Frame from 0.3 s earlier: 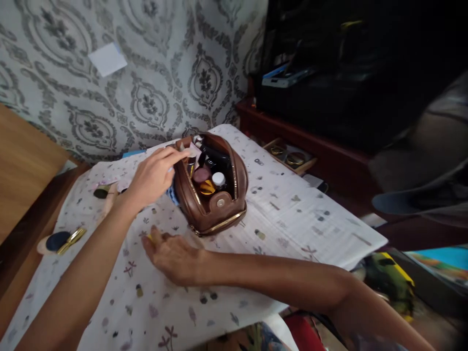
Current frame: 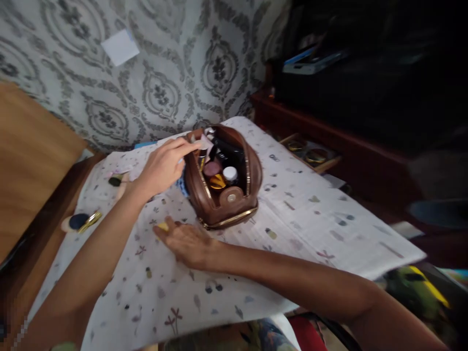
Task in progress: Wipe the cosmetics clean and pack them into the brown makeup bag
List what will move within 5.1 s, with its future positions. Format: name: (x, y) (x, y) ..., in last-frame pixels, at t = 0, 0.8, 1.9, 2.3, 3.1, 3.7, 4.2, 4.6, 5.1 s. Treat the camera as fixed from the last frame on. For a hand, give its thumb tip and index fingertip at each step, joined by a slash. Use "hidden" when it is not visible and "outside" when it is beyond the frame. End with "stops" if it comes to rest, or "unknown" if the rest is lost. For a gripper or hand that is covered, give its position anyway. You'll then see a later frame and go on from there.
light blue cloth: (182, 186) (183, 188) (142, 210) (142, 210) (136, 237) (141, 255) (150, 252) (145, 256) (147, 256)
small cream and gold jar: (139, 193) (139, 193) (138, 195) (139, 194) (157, 220) (149, 235) (155, 227) stops
left hand: (179, 162)/(203, 146) (179, 158)/(202, 147) (136, 201)/(141, 189) (140, 197)/(138, 191) (136, 223)/(140, 214) (132, 226)/(150, 219) (152, 237)/(154, 221) (144, 234)/(149, 233) (148, 234)/(150, 221)
right hand: (176, 242)/(156, 234) (170, 240)/(165, 230) (168, 243)/(164, 229) (161, 241)/(161, 225) (150, 226)/(157, 213) (138, 252)/(145, 229) (143, 241)/(153, 225) (144, 245)/(149, 223) (145, 240)/(151, 221)

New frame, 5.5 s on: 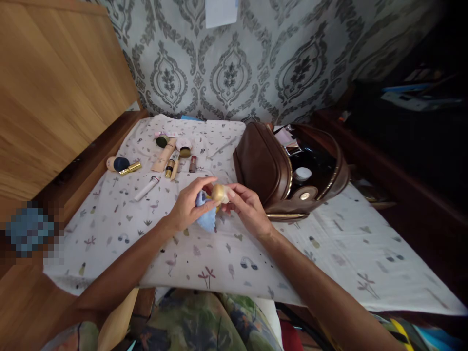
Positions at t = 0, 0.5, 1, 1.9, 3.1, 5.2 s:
light blue cloth: (206, 215) (208, 212) (212, 218) (210, 225) (266, 171) (250, 158)
small cream and gold jar: (219, 194) (212, 192) (214, 201) (214, 208) (344, 190) hidden
left hand: (218, 197)/(218, 182) (210, 189)/(214, 189) (217, 206)/(219, 194) (219, 219)/(214, 206) (294, 137)/(309, 143) (267, 132)/(281, 134)
right hand: (227, 191)/(221, 194) (210, 210)/(211, 196) (217, 199)/(214, 209) (219, 208)/(213, 208) (380, 190)/(355, 178) unknown

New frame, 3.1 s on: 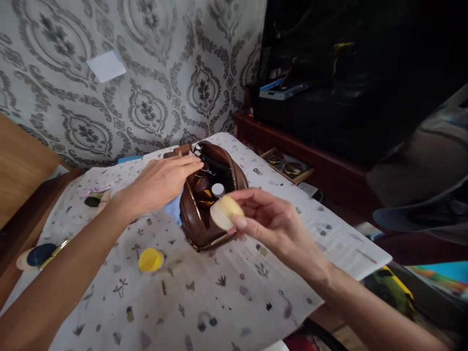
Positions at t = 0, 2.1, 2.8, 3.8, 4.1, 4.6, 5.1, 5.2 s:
light blue cloth: (173, 210) (154, 203) (161, 198) (154, 221) (149, 236) (173, 244) (169, 202) (170, 204)
small cream and gold jar: (226, 213) hidden (194, 197) stops
black tube with silver cap: (214, 164) (214, 164) (214, 164) (207, 154) (200, 133) (231, 150) (244, 145) (242, 146)
left hand: (182, 170)/(203, 165) (155, 174)/(177, 166) (168, 172)/(187, 162) (149, 193)/(170, 178) (142, 206)/(163, 192) (160, 223)/(186, 205) (161, 176)/(181, 159) (165, 176)/(186, 163)

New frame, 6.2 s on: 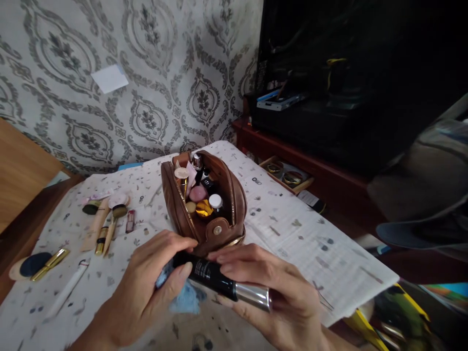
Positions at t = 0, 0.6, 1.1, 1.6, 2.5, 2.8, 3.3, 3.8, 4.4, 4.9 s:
light blue cloth: (181, 293) (161, 287) hidden hidden (118, 329) outside (165, 335) (174, 312) stops
black tube with silver cap: (218, 280) (200, 273) (185, 276) (184, 288) (157, 342) (163, 336) (205, 289) (229, 205) (211, 178) (212, 177)
left hand: (183, 261)/(195, 247) (162, 255)/(170, 248) unknown
right hand: (219, 303)/(218, 278) (221, 288)/(221, 277) (210, 282)/(213, 284) (210, 300)/(207, 295) outside outside (241, 297)/(234, 279) (267, 211)/(268, 198) (220, 180)/(219, 181) (224, 179)/(223, 180)

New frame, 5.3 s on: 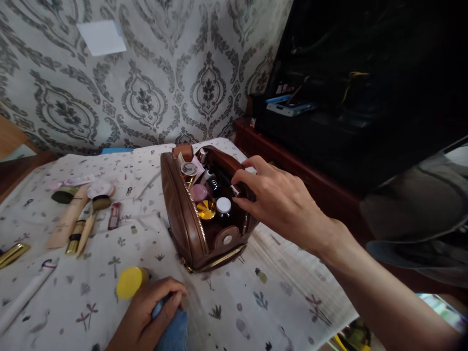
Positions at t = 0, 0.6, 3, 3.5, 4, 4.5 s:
light blue cloth: (173, 330) (176, 327) outside (94, 302) (56, 224) (55, 226)
jar with yellow lid: (129, 283) (129, 283) (129, 283) (129, 283) (120, 286) (129, 280)
left hand: (182, 291)/(188, 301) (183, 292)/(188, 304) (185, 312)/(190, 315) (93, 260)/(106, 258) (53, 207)/(69, 184) (58, 209)/(61, 189)

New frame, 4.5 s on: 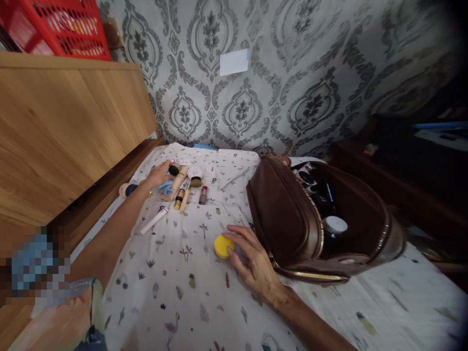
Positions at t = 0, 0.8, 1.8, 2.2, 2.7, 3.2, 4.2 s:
light blue cloth: (165, 187) (159, 192) (165, 183) (169, 195) (191, 261) (199, 269) (185, 234)
pink and white tube: (176, 163) (176, 163) (174, 166) (171, 177) (199, 244) (203, 249) (200, 250)
dark green round jar: (173, 170) (165, 184) hidden hidden (158, 187) stops
left hand: (171, 177)/(175, 164) (164, 178)/(161, 182) (177, 166)/(171, 167) (174, 175)/(168, 173) (208, 259)/(193, 255) (200, 247)/(202, 252) (192, 215)/(187, 214)
right hand: (230, 248)/(221, 237) (228, 249)/(220, 238) (230, 252)/(224, 237) (229, 251)/(222, 237) (223, 263)/(216, 247) (202, 285)/(202, 276) (199, 271)/(200, 261)

